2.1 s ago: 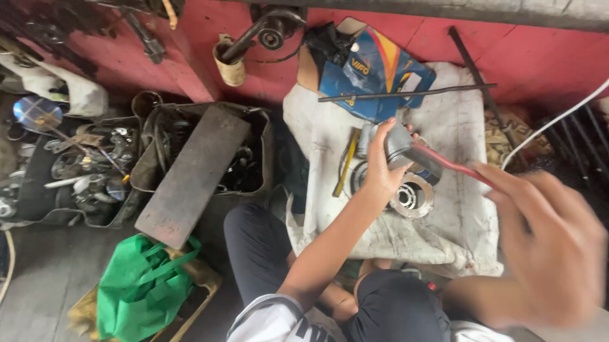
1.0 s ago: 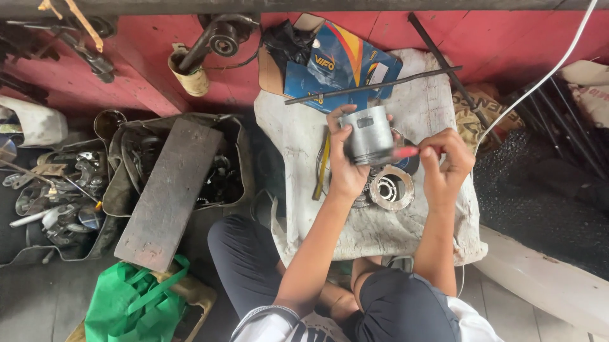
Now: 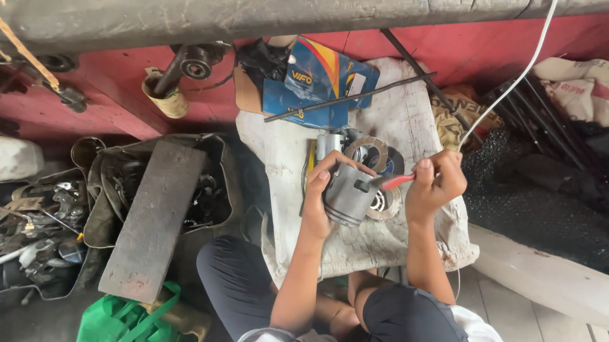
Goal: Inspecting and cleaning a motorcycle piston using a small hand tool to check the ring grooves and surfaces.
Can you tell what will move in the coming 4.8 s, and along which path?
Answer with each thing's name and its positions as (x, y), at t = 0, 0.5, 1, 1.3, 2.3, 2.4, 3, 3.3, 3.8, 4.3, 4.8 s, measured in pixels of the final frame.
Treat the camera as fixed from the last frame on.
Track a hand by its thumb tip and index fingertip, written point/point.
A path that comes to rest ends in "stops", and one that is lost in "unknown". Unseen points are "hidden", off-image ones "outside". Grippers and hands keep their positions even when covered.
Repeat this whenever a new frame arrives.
silver motorcycle piston: (350, 195) (350, 198) (351, 198) (353, 198) (356, 196) (357, 196) (353, 192) (358, 200) (363, 208) (354, 197) (349, 195)
red-handled wire brush: (409, 178) (405, 182) (396, 200) (400, 202) (386, 210) (390, 201) (391, 198) (398, 194) (404, 206) (398, 197) (385, 213)
left hand: (329, 171)/(363, 177) (331, 177)/(366, 182) (327, 179)/(364, 179) (328, 181)/(365, 181) (333, 186)/(365, 172) (334, 188)/(365, 171) (330, 190)/(357, 162) (332, 198)/(363, 170) (337, 213)/(380, 184) (331, 208)/(359, 169) (319, 205)/(353, 167)
right hand: (428, 159)/(418, 175) (425, 162)/(417, 180) (417, 171)/(412, 190) (414, 177)/(414, 186) (385, 185)/(385, 187) (392, 175)/(389, 180) (396, 173)/(395, 179) (415, 166)/(403, 175) (412, 188)/(402, 191) (409, 178)/(402, 186) (388, 198)/(390, 199)

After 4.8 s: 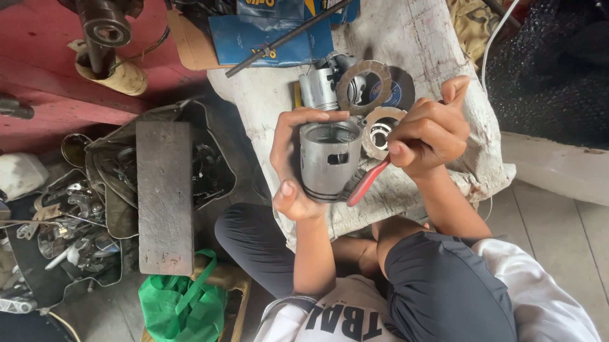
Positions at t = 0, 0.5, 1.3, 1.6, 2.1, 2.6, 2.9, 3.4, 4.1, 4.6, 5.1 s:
silver motorcycle piston: (329, 161) (334, 167) (338, 167) (342, 164) (334, 152) (330, 138) (328, 137) (322, 129) (320, 127) (322, 128) (326, 129)
red-handled wire brush: (385, 163) (391, 162) (412, 133) (414, 133) (407, 130) (403, 120) (402, 117) (401, 110) (400, 108) (398, 112) (398, 113)
left hand: (290, 188)/(330, 120) (273, 180)/(340, 126) (289, 190)/(352, 130) (308, 203)/(352, 130) (337, 192)/(337, 116) (359, 146)/(326, 106) (323, 158)/(322, 103) (315, 133)/(315, 100) (319, 131)/(319, 97) (323, 131)/(326, 100) (322, 133)/(328, 102)
right hand: (386, 147)/(392, 142) (390, 142)/(397, 137) (425, 98)/(418, 109) (430, 99)/(420, 109) (423, 97)/(418, 109) (417, 94)/(426, 109) (416, 89)/(425, 108) (418, 83)/(434, 104) (413, 81)/(432, 104) (411, 84)/(428, 107) (410, 84)/(426, 108)

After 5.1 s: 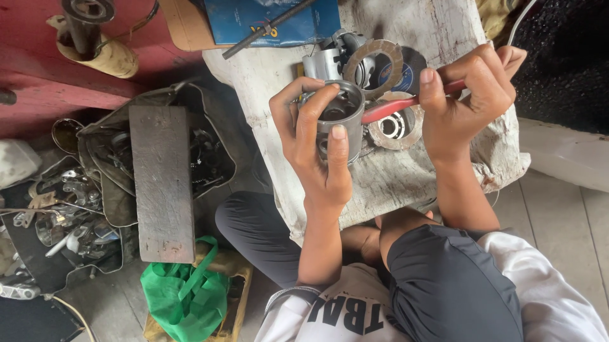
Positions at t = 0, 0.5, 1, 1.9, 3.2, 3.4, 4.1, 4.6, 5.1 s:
silver motorcycle piston: (336, 121) (335, 120) (350, 130) (354, 131) (356, 134) (359, 136) (364, 144) (373, 157) (385, 162)
red-handled wire brush: (413, 101) (409, 103) (416, 109) (426, 117) (424, 118) (424, 120) (426, 141) (428, 156) (432, 161)
left hand: (332, 126)/(338, 89) (325, 123)/(334, 89) (328, 128)/(346, 93) (355, 137)/(358, 99) (359, 157)/(359, 100) (381, 160)/(360, 100) (404, 162)/(365, 136) (412, 172)/(388, 137) (419, 177)/(399, 140)
right hand: (430, 68)/(443, 95) (425, 71)/(439, 97) (429, 81)/(442, 100) (452, 87)/(465, 105) (444, 88)/(454, 103) (446, 91)/(451, 105) (454, 116)/(455, 116) (456, 130)/(451, 121) (463, 119)/(457, 128)

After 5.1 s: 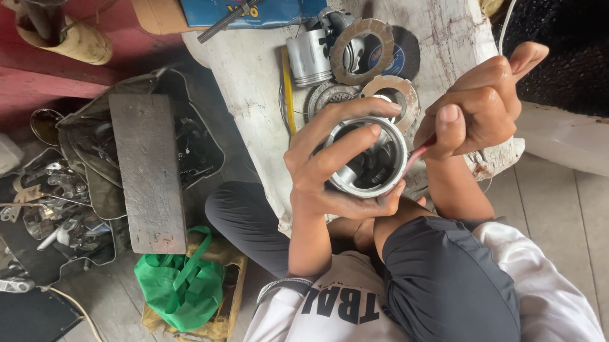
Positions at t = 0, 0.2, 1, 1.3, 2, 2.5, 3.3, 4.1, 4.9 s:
silver motorcycle piston: (365, 157) (373, 161) (391, 181) (393, 180) (336, 134) (345, 138) (359, 153) (360, 139) (350, 132)
red-handled wire brush: (421, 150) (424, 152) (435, 145) (446, 109) (393, 129) (395, 124) (410, 125) (422, 116) (416, 112)
left hand: (403, 172)/(378, 134) (412, 170)/(372, 139) (389, 195)/(426, 146) (377, 215)/(426, 147) (378, 149)/(326, 94) (374, 162)/(352, 77) (369, 138)/(370, 92) (360, 104)/(362, 70) (342, 99)/(355, 103)
right hand: (453, 105)/(448, 114) (462, 101)/(449, 109) (471, 87)/(434, 95) (474, 115)/(420, 82) (392, 148)/(384, 113) (408, 103)/(400, 96) (429, 98)/(437, 83) (390, 125)/(385, 131) (381, 128)/(378, 137)

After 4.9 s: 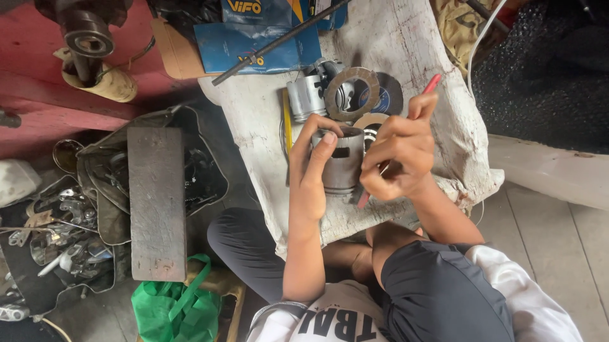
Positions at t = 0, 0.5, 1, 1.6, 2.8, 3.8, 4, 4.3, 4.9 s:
silver motorcycle piston: (340, 160) (352, 174) (334, 158) (351, 177) (336, 159) (343, 165) stops
red-handled wire brush: (397, 143) (415, 135) (390, 144) (413, 135) (388, 151) (397, 146) (403, 139) (394, 146) (389, 151)
left hand: (331, 132)/(344, 136) (351, 141)/(360, 145) (325, 131)/(337, 129) (343, 145)/(351, 158) (331, 131)/(339, 133) (340, 134)/(348, 141) stops
right hand: (368, 157)/(365, 165) (402, 117)/(410, 125) (364, 147)/(363, 155) (407, 119)/(408, 123) (359, 155)/(361, 171) (370, 140)/(376, 149) (383, 125)/(387, 136) (366, 137)/(374, 151) (361, 152)/(365, 162)

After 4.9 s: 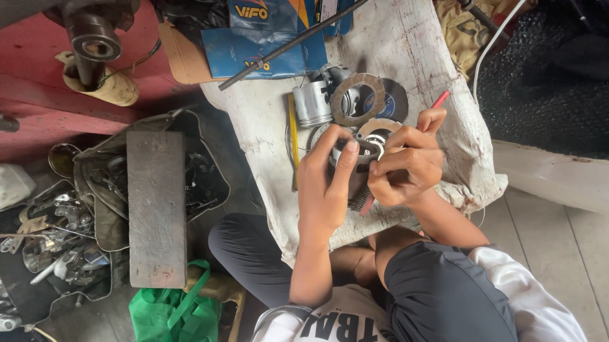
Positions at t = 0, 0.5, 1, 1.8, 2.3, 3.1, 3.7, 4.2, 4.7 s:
silver motorcycle piston: (353, 172) (352, 172) (352, 171) (352, 171) (361, 185) (346, 177) (363, 185) (344, 177) (361, 189)
red-handled wire brush: (401, 157) (401, 157) (401, 156) (401, 155) (415, 149) (400, 161) (429, 143) (402, 159) (426, 147)
left hand: (352, 140)/(359, 146) (351, 140)/(358, 147) (351, 140)/(357, 149) (349, 142)/(354, 149) (360, 152)/(371, 160) (328, 148)/(350, 154) (383, 180)/(378, 155) (322, 148)/(345, 153) (366, 162)/(378, 162)
right hand: (373, 158)/(376, 168) (373, 159)/(377, 169) (373, 159)/(376, 168) (375, 156)/(378, 165) (405, 131)/(413, 139) (379, 159)/(383, 165) (424, 124)/(436, 132) (378, 158)/(393, 164) (416, 130)/(431, 138)

